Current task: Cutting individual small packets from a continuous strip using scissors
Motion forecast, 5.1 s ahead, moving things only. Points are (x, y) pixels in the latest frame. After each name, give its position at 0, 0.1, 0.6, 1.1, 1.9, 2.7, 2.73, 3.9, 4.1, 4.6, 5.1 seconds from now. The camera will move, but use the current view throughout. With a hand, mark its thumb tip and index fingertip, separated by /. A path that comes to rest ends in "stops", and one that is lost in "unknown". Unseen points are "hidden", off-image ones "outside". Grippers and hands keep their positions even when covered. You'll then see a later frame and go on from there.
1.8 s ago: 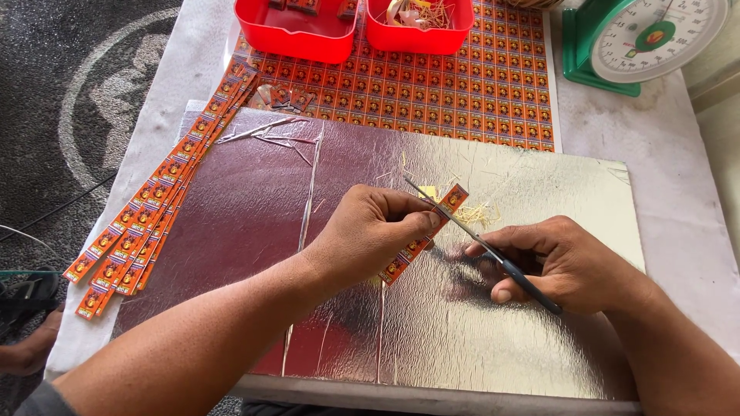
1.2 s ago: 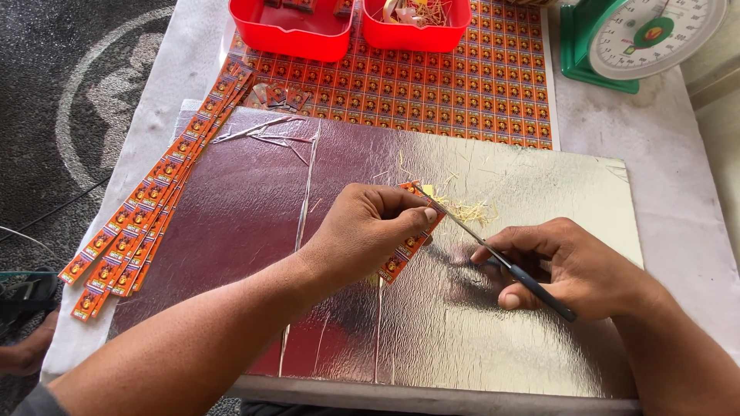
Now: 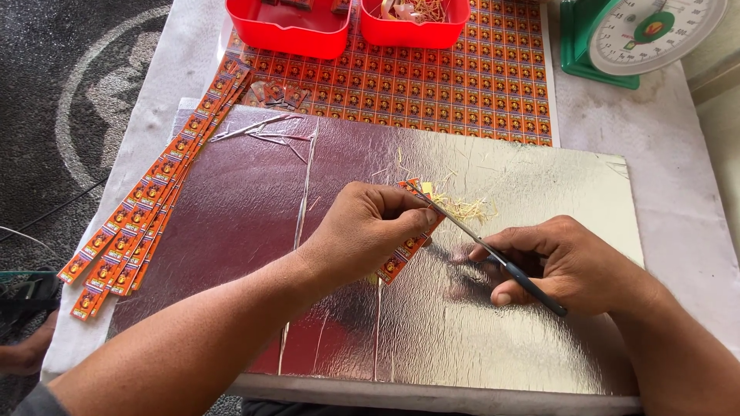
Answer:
black-handled scissors: (491, 252) (490, 251) (507, 235) (508, 234) (491, 246) (487, 247) (486, 246) (485, 246) (485, 246) (484, 245) (491, 243)
short strip of orange packets: (410, 246) (411, 246) (408, 214) (407, 201) (427, 204) (428, 208) (428, 208) (428, 208) (428, 209) (428, 208) (415, 227)
left hand: (434, 215)/(439, 230) (434, 218)/(440, 228) (418, 186)/(429, 199) (414, 196)/(422, 186) (431, 209)/(433, 210) stops
right hand: (492, 302)/(462, 255) (493, 301)/(465, 257) (502, 285)/(486, 246) (505, 283)/(483, 244) (487, 293)/(464, 255) stops

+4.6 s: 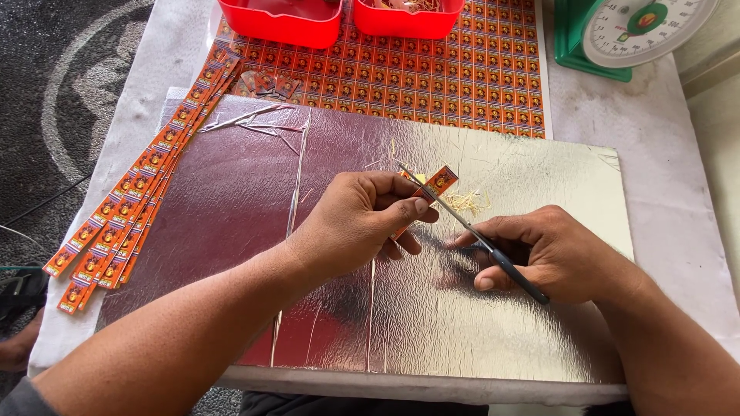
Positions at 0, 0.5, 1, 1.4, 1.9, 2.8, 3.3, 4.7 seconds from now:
black-handled scissors: (478, 237) (485, 235) (485, 240) (482, 240) (481, 240) (485, 251) (494, 248) (487, 250)
short strip of orange packets: (422, 200) (408, 219) (412, 218) (412, 218) (413, 219) (414, 229) stops
left hand: (424, 202)/(430, 207) (424, 200)/(427, 206) (425, 198)/(428, 206) (426, 200)/(431, 206) (426, 202)/(431, 208) (427, 214)/(436, 227) (428, 209)/(433, 222) (428, 210)/(438, 221)
right hand: (477, 285)/(455, 245) (481, 282)/(458, 246) (484, 288)/(463, 252) (482, 289)/(460, 249) (483, 290)/(464, 250) (487, 300)/(467, 262) (491, 299)/(476, 265) (486, 300)/(467, 262)

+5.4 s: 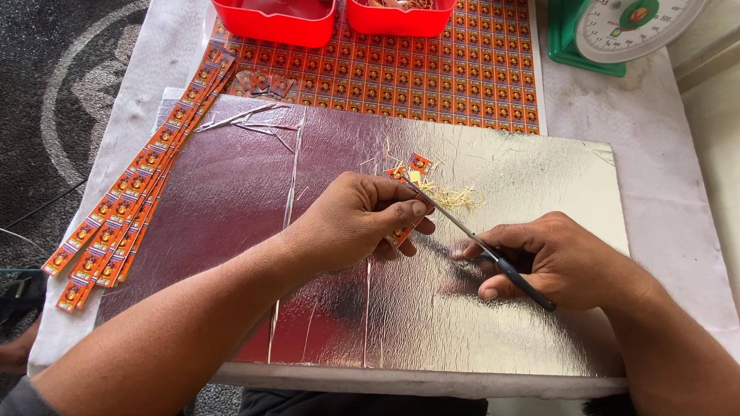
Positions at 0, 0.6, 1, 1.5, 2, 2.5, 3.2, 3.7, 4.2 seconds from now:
black-handled scissors: (482, 245) (485, 238) (497, 223) (498, 226) (493, 237) (485, 237) (488, 241) stops
short strip of orange packets: (409, 224) (411, 220) (413, 198) (412, 185) (423, 190) (431, 194) (432, 192) (435, 198) (435, 199)
left hand: (424, 207)/(431, 220) (420, 203)/(429, 212) (416, 200)/(434, 190) (413, 197)/(418, 170) (414, 201)/(418, 186) (425, 201)/(426, 200) (426, 205)/(428, 206) (427, 210)/(430, 215) (428, 211)/(431, 217)
right hand: (483, 296)/(464, 258) (483, 286)/(466, 252) (488, 270)/(477, 237) (492, 276)/(478, 239) (487, 286)/(470, 249) (478, 285)/(457, 244) (486, 293)/(466, 249) (485, 294)/(459, 254) (482, 293)/(461, 256)

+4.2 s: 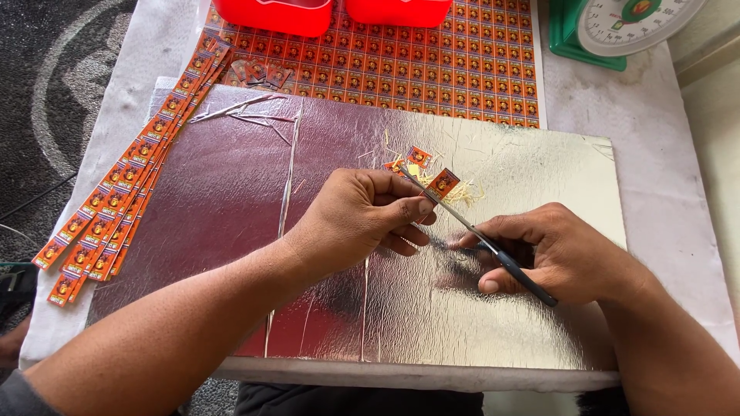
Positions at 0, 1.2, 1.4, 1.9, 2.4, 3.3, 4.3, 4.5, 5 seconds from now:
short strip of orange packets: (435, 193) (436, 195) (435, 195) (424, 209) (427, 200) (429, 210) (432, 214) stops

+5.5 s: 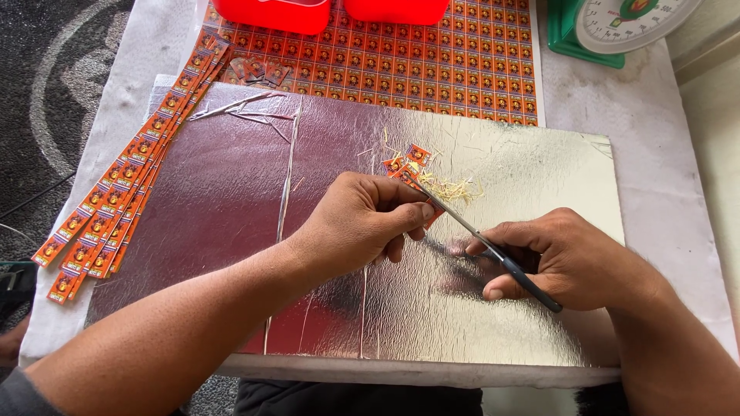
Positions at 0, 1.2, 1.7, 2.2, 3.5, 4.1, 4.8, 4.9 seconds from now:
black-handled scissors: (487, 244) (489, 242) (486, 243) (485, 243) (488, 236) (493, 215) (489, 213) (487, 212)
short strip of orange packets: (434, 214) (431, 210) (431, 212) (431, 213) (430, 208) (416, 202) (423, 195) (426, 201)
left hand: (435, 207)/(430, 227) (430, 202)/(432, 214) (432, 205)/(435, 220) (433, 206)/(434, 221) (430, 209)/(429, 220) (428, 213)/(409, 207) (420, 200)/(420, 178) (426, 200)/(424, 193)
right hand: (486, 296)/(465, 254) (488, 295)/(461, 254) (486, 295)/(462, 250) (484, 296)/(462, 253) (487, 289)/(473, 253) (484, 263)/(474, 221) (480, 257)/(468, 215) (478, 261)/(468, 219)

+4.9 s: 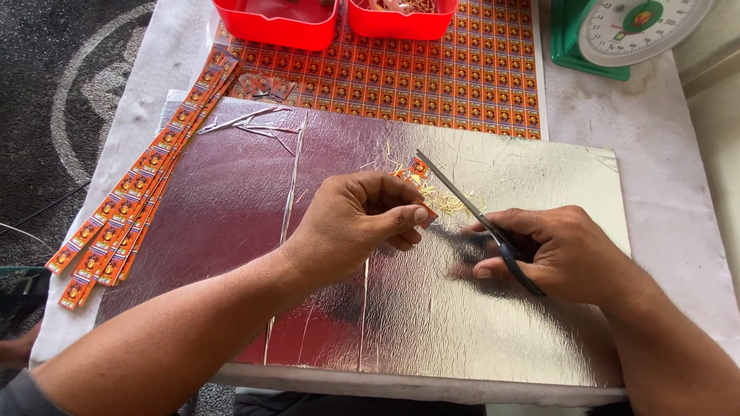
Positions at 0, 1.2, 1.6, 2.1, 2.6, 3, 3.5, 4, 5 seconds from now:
black-handled scissors: (488, 225) (489, 249) (487, 251) (485, 250) (484, 249) (484, 250) (485, 251) (484, 250) (495, 234)
short strip of orange packets: (425, 214) (424, 206) (427, 210) (427, 212) (426, 211) (425, 211) (426, 212) (426, 214) (409, 209)
left hand: (426, 214)/(424, 206) (426, 217)/(433, 214) (430, 219)/(435, 219) (429, 220)/(434, 222) (429, 220)/(434, 222) (429, 222)/(434, 223) (429, 221)/(432, 226) (430, 223)/(434, 225) (423, 221)/(407, 218)
right hand: (479, 274)/(469, 232) (487, 303)/(466, 258) (485, 303)/(467, 262) (484, 301)/(466, 262) (483, 302)/(465, 260) (483, 301)/(463, 260) (485, 303)/(469, 264) (484, 303)/(467, 262) (490, 282)/(474, 244)

